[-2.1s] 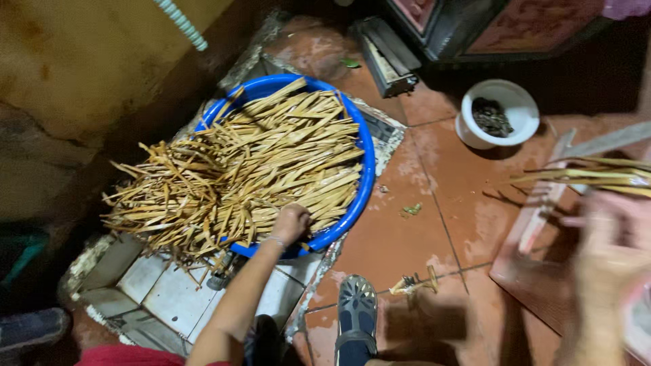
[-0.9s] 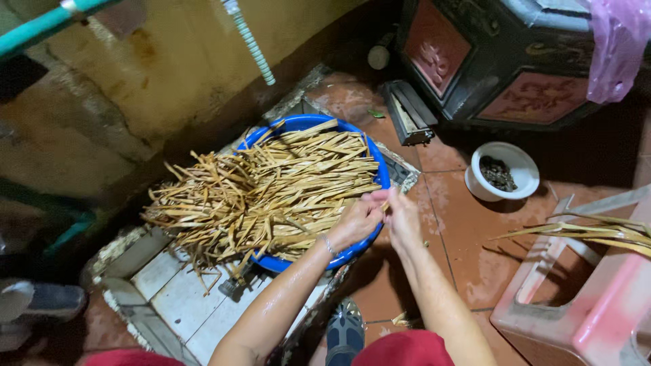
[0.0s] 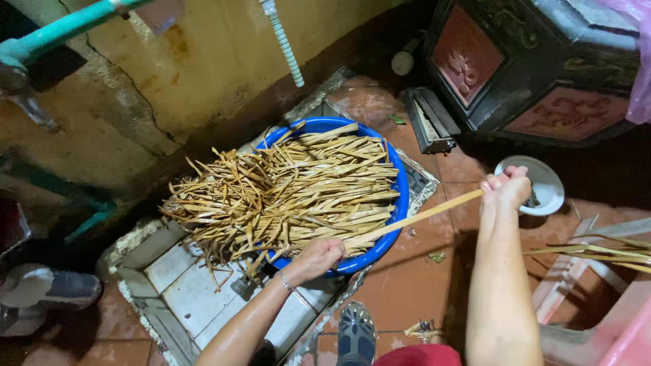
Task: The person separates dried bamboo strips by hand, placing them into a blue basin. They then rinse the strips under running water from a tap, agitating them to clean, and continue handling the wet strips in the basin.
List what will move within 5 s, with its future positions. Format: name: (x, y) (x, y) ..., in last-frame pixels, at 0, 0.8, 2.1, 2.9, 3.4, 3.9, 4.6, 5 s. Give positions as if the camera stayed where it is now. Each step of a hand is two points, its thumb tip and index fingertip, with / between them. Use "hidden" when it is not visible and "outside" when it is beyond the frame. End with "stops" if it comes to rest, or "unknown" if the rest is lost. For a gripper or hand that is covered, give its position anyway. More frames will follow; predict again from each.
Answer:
bunch of dried bamboo strips: (407, 221) (388, 251) (391, 244) (404, 235) (373, 257) (392, 242) (384, 235) (396, 245)
left hand: (340, 245)/(337, 254) (309, 245)/(308, 244) (340, 260)/(340, 260) (350, 240)/(353, 245) (336, 194)/(337, 195) (323, 236)/(329, 244) (376, 228)/(380, 230) (357, 265)/(356, 268)
right hand: (521, 165)/(508, 170) (476, 226)/(459, 224) (397, 216)/(406, 203) (430, 199)/(429, 200) (376, 223)/(358, 229) (403, 207)/(400, 204) (391, 211)/(378, 214) (445, 214)/(443, 216)

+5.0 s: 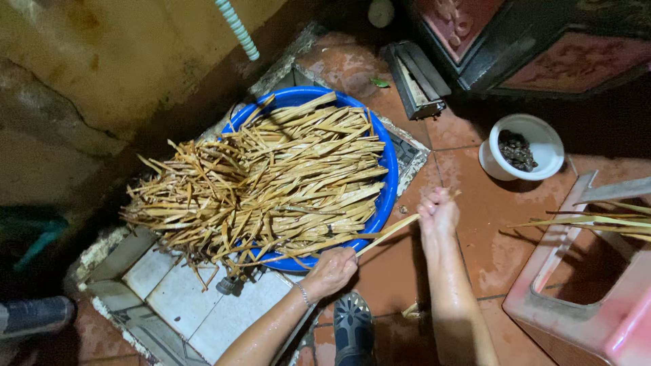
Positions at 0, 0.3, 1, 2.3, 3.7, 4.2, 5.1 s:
bunch of dried bamboo strips: (392, 230) (393, 232) (404, 239) (364, 269) (360, 234) (365, 234) (384, 224)
left hand: (352, 259)/(351, 261) (329, 264)/(327, 264) (314, 214)/(316, 207) (310, 205)/(321, 191) (343, 235)/(346, 228) (354, 234)/(358, 224) (343, 237)/(347, 222)
right hand: (442, 189)/(440, 191) (468, 200)/(466, 199) (458, 192)/(447, 195) (364, 235)/(356, 237) (366, 230)/(364, 222) (363, 234)/(360, 224) (407, 183)/(396, 183)

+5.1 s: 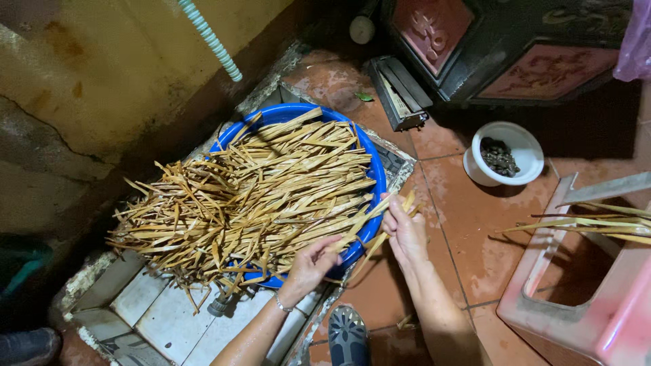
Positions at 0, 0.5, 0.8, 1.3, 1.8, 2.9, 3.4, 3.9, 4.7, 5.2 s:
bunch of dried bamboo strips: (374, 239) (382, 247) (392, 233) (406, 239) (423, 236) (390, 227) (413, 223) (422, 239) (447, 267) (400, 274)
left hand: (335, 253)/(339, 239) (379, 226)/(380, 229) (385, 235)/(384, 238) (388, 260)/(382, 261) (322, 283)/(317, 282) (374, 238)/(371, 225) (401, 234)/(396, 238) (373, 283)/(365, 287) (311, 231)/(312, 235) (333, 231)/(329, 232)
right hand: (394, 197)/(384, 198) (391, 209)/(384, 207) (407, 210)/(392, 215) (455, 198)/(446, 201) (524, 204)/(516, 205) (409, 197)/(400, 196) (441, 190)/(433, 191) (489, 200)/(485, 197) (545, 205)/(539, 215) (394, 217)/(386, 222)

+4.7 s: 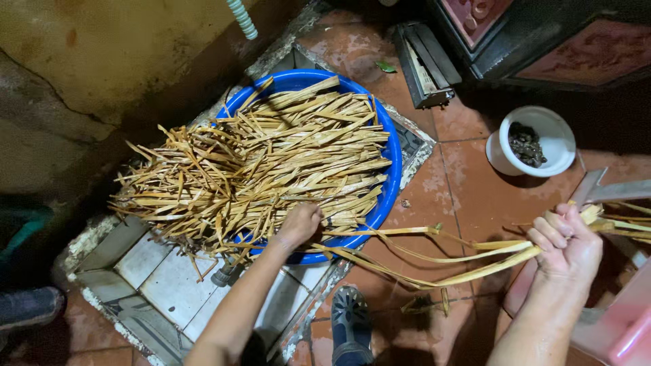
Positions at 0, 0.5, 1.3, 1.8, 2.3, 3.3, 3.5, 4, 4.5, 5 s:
bunch of dried bamboo strips: (458, 262) (408, 265) (393, 253) (398, 263) (428, 240) (445, 258) (413, 263) (414, 258) (425, 247) (443, 251)
left hand: (317, 214)/(318, 217) (341, 217)/(337, 217) (363, 246)/(365, 242) (410, 221)/(405, 225) (368, 280)/(362, 281) (328, 208)/(323, 208) (335, 218)/(332, 221) (413, 220)/(415, 216) (416, 252)/(409, 247) (346, 278)/(339, 277)
right hand: (575, 207)/(567, 218) (406, 206)/(398, 210) (401, 203)/(391, 198) (422, 199)/(407, 200) (511, 197)/(513, 194) (467, 201)/(473, 200) (409, 203)/(401, 201) (435, 204)/(422, 198) (477, 200)/(478, 211) (549, 214)/(547, 217)

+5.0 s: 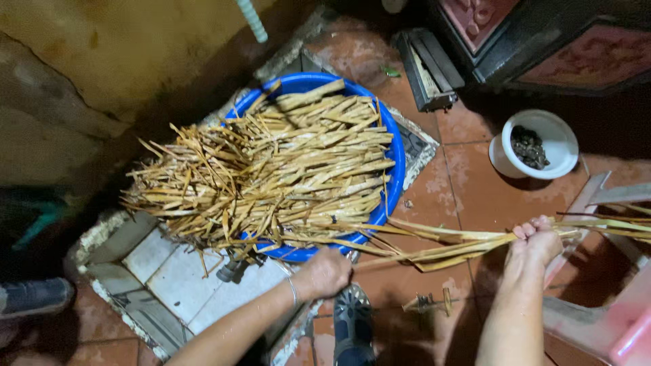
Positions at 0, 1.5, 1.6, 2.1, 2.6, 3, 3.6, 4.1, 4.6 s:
bunch of dried bamboo strips: (442, 250) (414, 250) (416, 244) (438, 222) (446, 242) (456, 248) (466, 249) (470, 256) (419, 258)
left hand: (346, 276)/(339, 274) (417, 206)/(418, 211) (424, 199)/(418, 204) (441, 219)/(433, 219) (431, 261)/(423, 259) (377, 277)/(369, 275) (303, 270)/(297, 268) (301, 234)/(297, 230) (348, 203)/(346, 200)
right hand: (548, 216)/(546, 219) (430, 193)/(419, 185) (435, 191)/(420, 187) (476, 185)/(467, 184) (517, 204)/(519, 205) (562, 213)/(565, 220) (614, 228)/(616, 233) (553, 216)/(550, 217) (426, 200)/(418, 199)

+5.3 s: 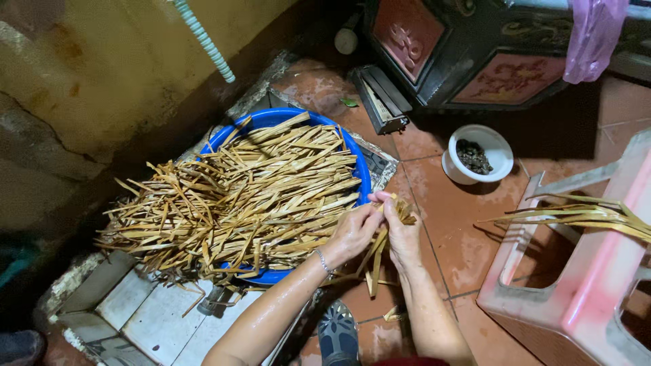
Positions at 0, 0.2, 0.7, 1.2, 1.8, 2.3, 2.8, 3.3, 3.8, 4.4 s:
bunch of dried bamboo strips: (378, 249) (377, 246) (408, 243) (425, 251) (370, 255) (365, 244) (395, 237) (420, 250) (437, 247) (370, 250)
left hand: (377, 213)/(377, 219) (385, 210)/(389, 203) (381, 269)/(376, 269) (308, 295)/(304, 292) (298, 261)/(305, 255) (360, 202)/(365, 199) (386, 245)/(378, 250) (329, 288)/(323, 288) (303, 232)/(302, 231) (339, 225)/(336, 227)
right hand: (388, 203)/(379, 198) (395, 194)/(386, 196) (479, 199)/(472, 201) (514, 212)/(514, 217) (367, 202)/(371, 205) (363, 197)/(363, 198) (430, 202)/(431, 205) (520, 212)/(514, 216) (506, 185)/(505, 192) (373, 198)/(371, 204)

